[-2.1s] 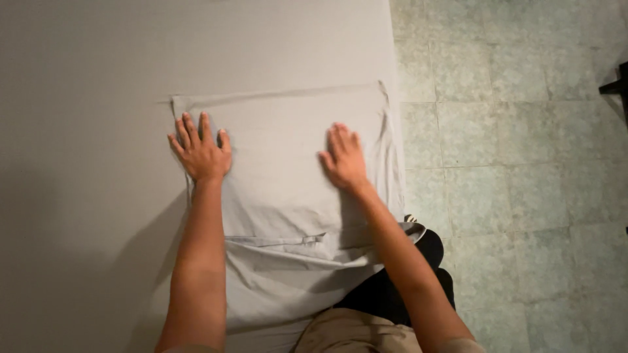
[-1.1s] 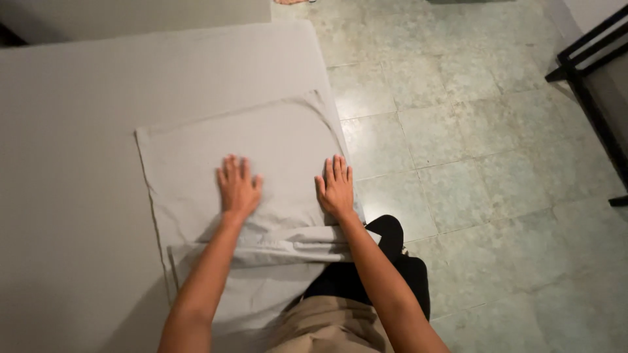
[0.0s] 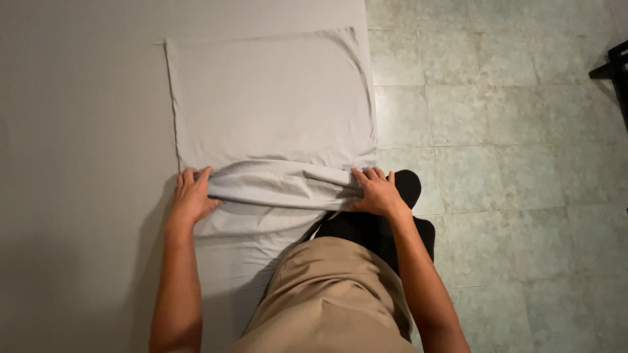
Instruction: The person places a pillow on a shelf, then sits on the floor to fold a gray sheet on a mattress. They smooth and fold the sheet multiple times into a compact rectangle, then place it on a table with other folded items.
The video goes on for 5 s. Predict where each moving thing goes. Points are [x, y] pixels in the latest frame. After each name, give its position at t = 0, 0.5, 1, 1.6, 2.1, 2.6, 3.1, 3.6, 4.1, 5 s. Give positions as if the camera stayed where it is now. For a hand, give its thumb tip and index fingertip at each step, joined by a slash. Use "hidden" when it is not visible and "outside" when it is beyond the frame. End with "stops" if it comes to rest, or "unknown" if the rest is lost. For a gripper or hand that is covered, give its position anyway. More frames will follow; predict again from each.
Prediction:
gray sheet: [275, 127] [276, 141] [275, 143] [269, 150] [269, 153] [266, 133] [263, 111] [267, 117] [255, 116] [255, 116]
left hand: [222, 204]/[210, 169] [187, 224]/[198, 219] [176, 187]/[175, 184] [182, 189]/[180, 179] [147, 197]/[144, 195] [143, 146]/[136, 155] [175, 102]/[151, 90] [255, 145]/[239, 124] [201, 153]/[178, 139] [248, 108]/[233, 89]
right hand: [352, 208]/[353, 170] [386, 200]/[393, 201] [409, 182]/[410, 188] [380, 214]/[380, 190] [450, 176]/[444, 167] [425, 114]/[426, 103] [350, 78]/[359, 52] [291, 140]/[296, 117] [337, 141]/[351, 123] [339, 148]/[348, 130]

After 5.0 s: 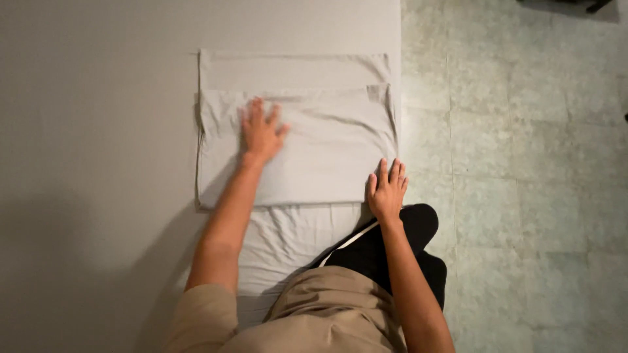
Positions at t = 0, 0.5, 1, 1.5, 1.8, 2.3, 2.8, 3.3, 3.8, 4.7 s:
gray sheet: [299, 130] [299, 130] [299, 130] [299, 130] [299, 130] [299, 130] [299, 130] [296, 144] [300, 151] [304, 159]
left hand: [289, 125]/[278, 106] [273, 121]/[253, 100] [272, 122]/[253, 101] [272, 123]/[255, 102] [269, 125]/[252, 104] [257, 132]/[245, 114] [220, 123]/[198, 107] [214, 115]/[203, 110] [195, 100]/[191, 101] [211, 99]/[209, 102]
right hand: [372, 176]/[383, 159] [329, 151]/[332, 133] [325, 117]/[337, 96] [358, 130]/[372, 115] [355, 157]/[368, 142] [350, 178]/[363, 163] [356, 174]/[365, 162] [381, 120]/[397, 107] [395, 98]/[396, 103] [392, 90]/[396, 94]

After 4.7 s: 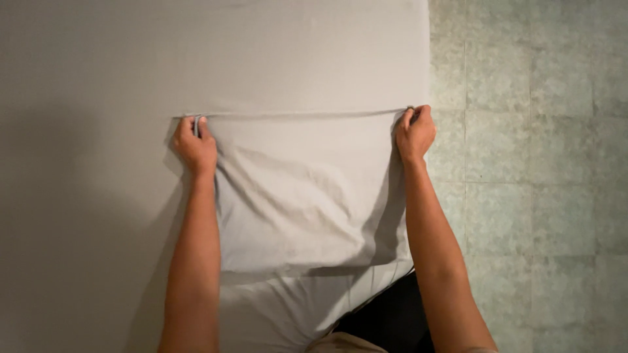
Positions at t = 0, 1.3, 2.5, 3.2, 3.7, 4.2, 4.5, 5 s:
gray sheet: [306, 191] [307, 186] [311, 170] [306, 178] [308, 179] [301, 184] stops
left hand: [200, 119]/[198, 122] [212, 111]/[204, 114] [211, 213]/[183, 188] [197, 243]/[173, 211] [193, 238]/[185, 223] [295, 215]/[293, 200] [281, 240]/[271, 213] [298, 229]/[284, 207]
right hand: [411, 109]/[415, 113] [369, 193]/[384, 174] [413, 234]/[438, 226] [412, 229]/[422, 220] [415, 236]/[424, 233] [334, 221]/[338, 203] [303, 256]/[307, 230] [308, 266]/[309, 243]

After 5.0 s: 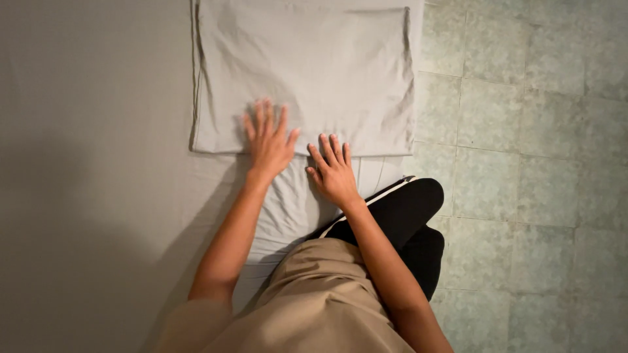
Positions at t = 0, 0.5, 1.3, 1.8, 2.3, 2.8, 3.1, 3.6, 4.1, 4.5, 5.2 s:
gray sheet: [303, 78] [303, 78] [303, 78] [303, 78] [303, 78] [303, 78] [303, 78] [298, 91] [290, 106] [293, 107] [297, 99]
left hand: [298, 130]/[285, 107] [234, 95]/[211, 79] [241, 74]/[219, 53] [270, 75]/[250, 53] [265, 76]/[246, 54] [259, 80]/[241, 60] [207, 50]/[190, 43] [186, 28]/[184, 31] [184, 45]/[176, 48] [190, 44]/[187, 50] [199, 34]/[192, 38]
right hand: [307, 169]/[308, 146] [307, 169]/[308, 150] [319, 119]/[332, 98] [348, 107]/[363, 85] [350, 80]/[363, 59] [317, 74]/[329, 53] [316, 77]/[328, 56] [317, 83]/[327, 61] [371, 38]/[391, 22] [390, 35]/[393, 32] [334, 82]/[345, 62]

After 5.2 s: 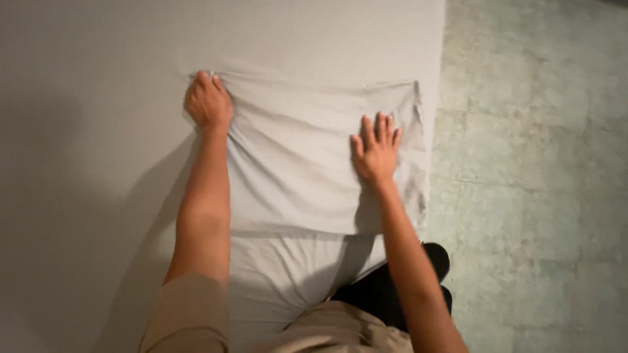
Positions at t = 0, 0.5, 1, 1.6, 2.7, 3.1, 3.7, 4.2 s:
gray sheet: [314, 157] [311, 132] [311, 132] [316, 118] [326, 134] [322, 135] [326, 154] [320, 163]
left hand: [216, 76]/[208, 80] [264, 111]/[244, 86] [233, 129]/[211, 113] [209, 85]/[207, 87] [229, 161]/[208, 149] [214, 165]/[204, 167] [214, 196]/[198, 178] [224, 212]/[211, 211]
right hand: [354, 136]/[366, 118] [382, 139]/[400, 124] [385, 172]/[403, 161] [378, 182]/[390, 169] [415, 193]/[425, 194] [415, 193]/[414, 200] [436, 207]/[437, 208] [411, 212]/[423, 205]

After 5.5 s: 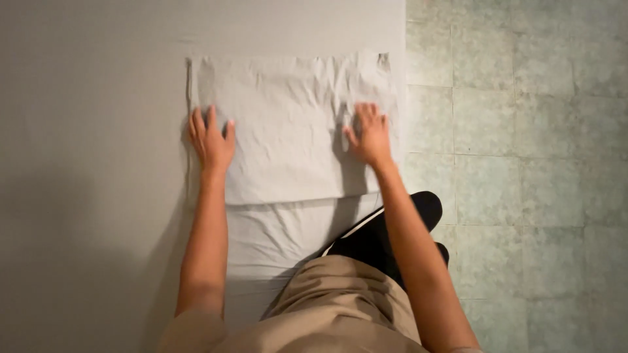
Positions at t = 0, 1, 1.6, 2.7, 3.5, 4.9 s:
left hand: [231, 123]/[212, 108] [212, 169]/[194, 168] [202, 177]/[195, 186] [204, 182]/[191, 187] [180, 177]/[180, 181] [192, 187]/[195, 181]
right hand: [344, 130]/[357, 105] [392, 177]/[399, 183] [399, 176]/[399, 179] [406, 160]/[406, 170] [394, 179]/[397, 180] [389, 175]/[387, 173]

